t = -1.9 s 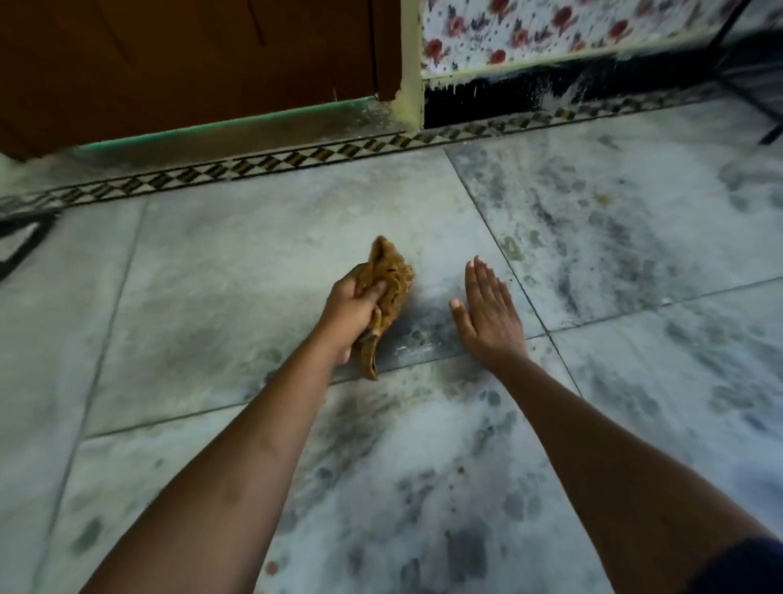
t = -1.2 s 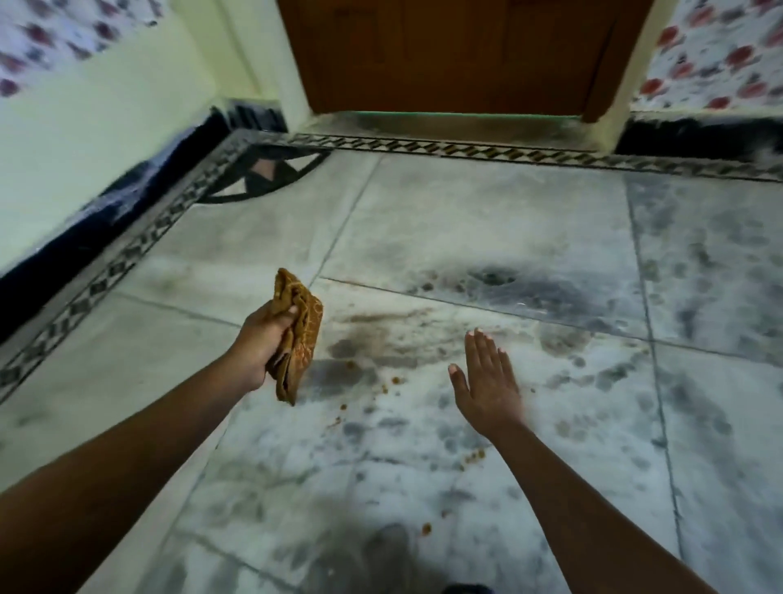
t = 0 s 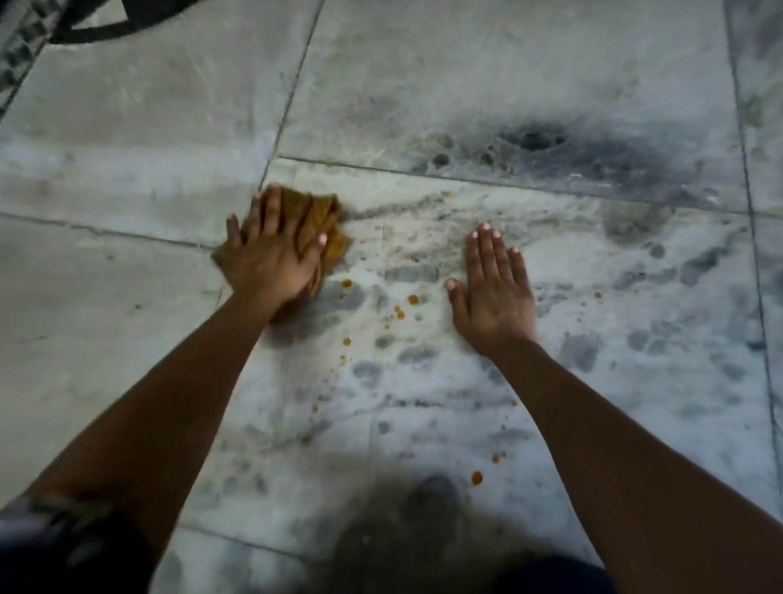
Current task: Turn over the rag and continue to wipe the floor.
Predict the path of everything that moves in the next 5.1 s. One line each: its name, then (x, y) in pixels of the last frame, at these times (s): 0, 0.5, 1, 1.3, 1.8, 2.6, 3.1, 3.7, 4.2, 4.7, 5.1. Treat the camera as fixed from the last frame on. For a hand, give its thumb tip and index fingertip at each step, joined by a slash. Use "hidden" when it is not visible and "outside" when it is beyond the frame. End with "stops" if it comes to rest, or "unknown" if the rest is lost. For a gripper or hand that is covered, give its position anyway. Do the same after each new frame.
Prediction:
mustard-brown patterned rag: (291, 242) (308, 209) (320, 206) (348, 228) (349, 296) (354, 353) (356, 323) (284, 311) (260, 344) (249, 405) (282, 509)
left hand: (319, 233)/(300, 195) (338, 203)/(315, 166) (352, 193)/(327, 159) (377, 224)/(366, 186) (381, 310)/(386, 269) (390, 374)/(400, 330) (389, 337)/(390, 297) (321, 305)/(310, 264) (299, 343)/(287, 301) (286, 409)/(278, 359) (321, 526)/(321, 458)
right hand: (452, 277)/(477, 233) (454, 277)/(477, 233) (454, 276)/(477, 231) (454, 276)/(477, 230) (472, 268)/(493, 229) (471, 266)/(492, 230) (469, 268)/(492, 230) (442, 318)/(459, 272) (415, 365)/(432, 310) (418, 368)/(433, 312) (416, 362)/(429, 310)

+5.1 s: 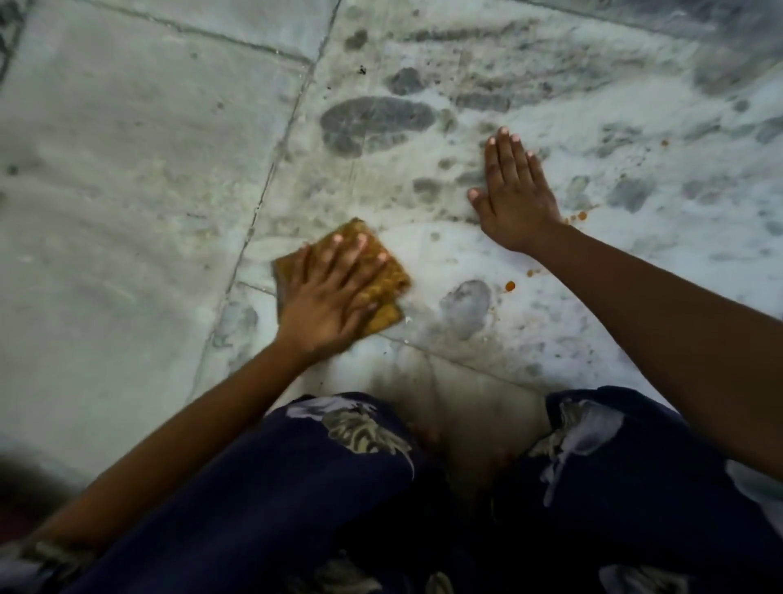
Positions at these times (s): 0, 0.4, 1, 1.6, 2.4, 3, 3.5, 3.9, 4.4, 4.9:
mustard-brown patterned rag: (344, 282) (343, 242) (362, 256) (421, 196) (592, 112) (638, 70) (641, 88) (635, 171) (596, 221) (601, 235)
left hand: (375, 297)/(379, 252) (382, 254)/(370, 207) (403, 276)/(400, 227) (459, 224)/(466, 177) (629, 134)/(636, 101) (676, 93)/(689, 48) (680, 108)/(693, 60) (653, 214)/(685, 176) (626, 261)/(647, 212) (631, 277)/(656, 233)
right hand: (473, 186)/(494, 140) (474, 186)/(495, 140) (475, 185)/(495, 137) (522, 175)/(545, 129) (721, 216)/(764, 185) (722, 217)/(770, 182) (720, 217)/(765, 184) (723, 218)/(771, 188) (696, 281)/(730, 244) (697, 286)/(730, 247)

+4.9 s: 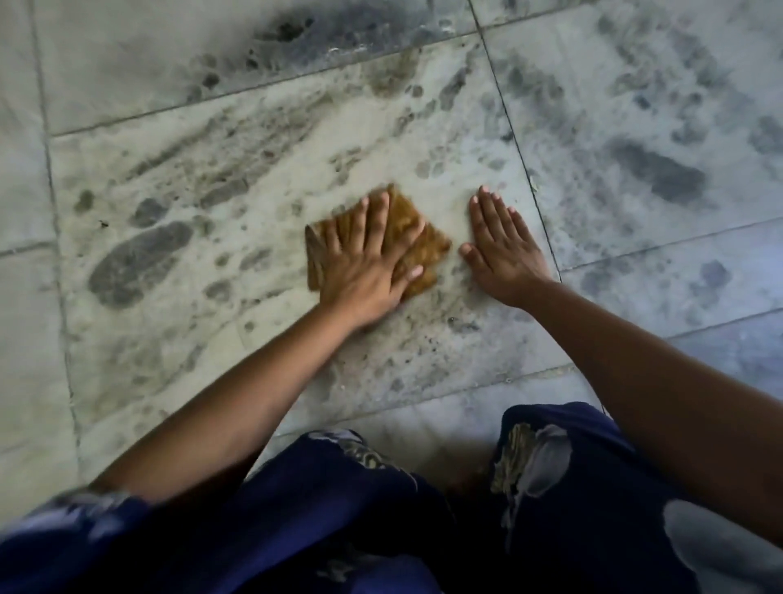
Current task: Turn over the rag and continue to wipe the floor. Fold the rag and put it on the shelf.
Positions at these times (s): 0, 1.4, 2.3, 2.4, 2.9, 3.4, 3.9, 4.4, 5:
mustard-brown patterned rag: (377, 245) (288, 279) (360, 304) (358, 370) (293, 243) (226, 241) (356, 320) (306, 320) (97, 79)
left hand: (418, 264)/(416, 218) (334, 286)/(318, 240) (411, 319)/(411, 275) (406, 393)/(408, 343) (340, 250)/(324, 209) (267, 239)/(238, 200) (381, 353)/(400, 306) (254, 270)/(302, 268) outside
right hand: (465, 242)/(475, 196) (448, 260)/(456, 211) (438, 275)/(440, 228) (438, 275)/(440, 228) (454, 261)/(464, 212) (455, 254)/(467, 207) (457, 252)/(468, 207) (398, 220)/(395, 167) outside

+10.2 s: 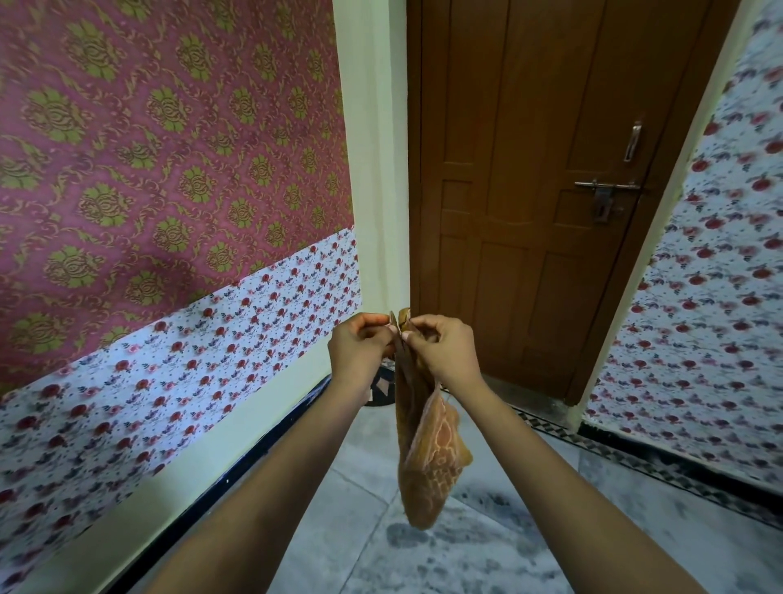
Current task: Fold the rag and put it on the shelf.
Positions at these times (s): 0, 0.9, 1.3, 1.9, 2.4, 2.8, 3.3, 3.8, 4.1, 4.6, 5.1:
mustard-brown patterned rag: (425, 429) (374, 379) (347, 350) (381, 371) (421, 383) (375, 335) (371, 327) (418, 401) (401, 396) (405, 355) (409, 291)
left hand: (392, 329)/(391, 320) (321, 277)/(324, 274) (300, 283)/(303, 269) (290, 313)/(276, 321) (406, 296)/(411, 286) (378, 217)/(383, 218) (300, 240)/(297, 234) (406, 318)/(406, 311) (403, 314)/(404, 305) (379, 278)/(386, 271) (381, 264)/(381, 270)
right hand: (405, 329)/(404, 321) (433, 369)/(438, 340) (430, 350)/(413, 350) (428, 288)/(439, 279) (413, 278)/(436, 268) (425, 360)/(424, 357) (468, 305)/(467, 315) (410, 321)/(411, 327) (415, 312)/(411, 319) (412, 314)/(413, 321) (417, 215)/(413, 213)

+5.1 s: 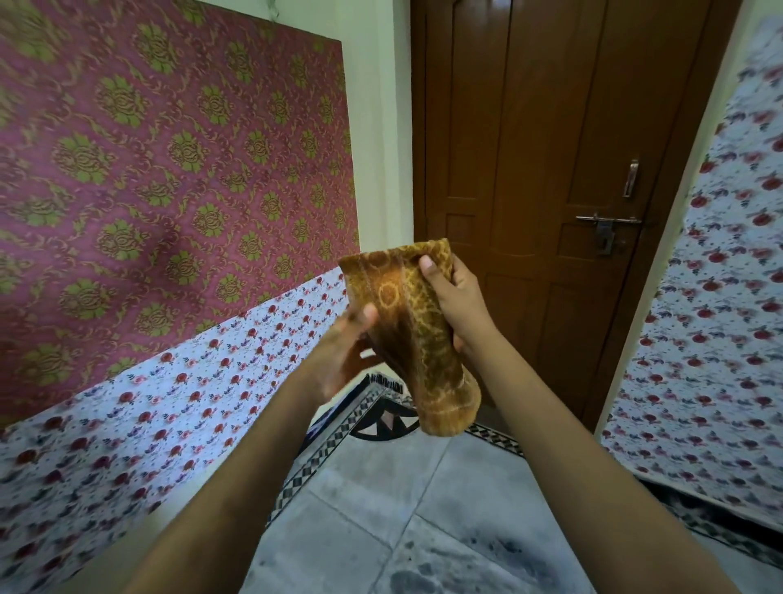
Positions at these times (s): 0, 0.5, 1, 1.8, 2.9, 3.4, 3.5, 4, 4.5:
mustard-brown patterned rag: (414, 328) (388, 388) (391, 388) (397, 386) (723, 495) outside outside outside outside
left hand: (386, 303)/(387, 307) (384, 340)/(380, 338) (367, 371)/(374, 329) (376, 373)/(367, 366) (718, 459)/(684, 432) outside outside outside outside
right hand: (422, 255)/(418, 252) (411, 359)/(408, 357) (413, 370)/(416, 340) (414, 347)/(409, 364) (760, 486)/(753, 483) outside outside outside outside

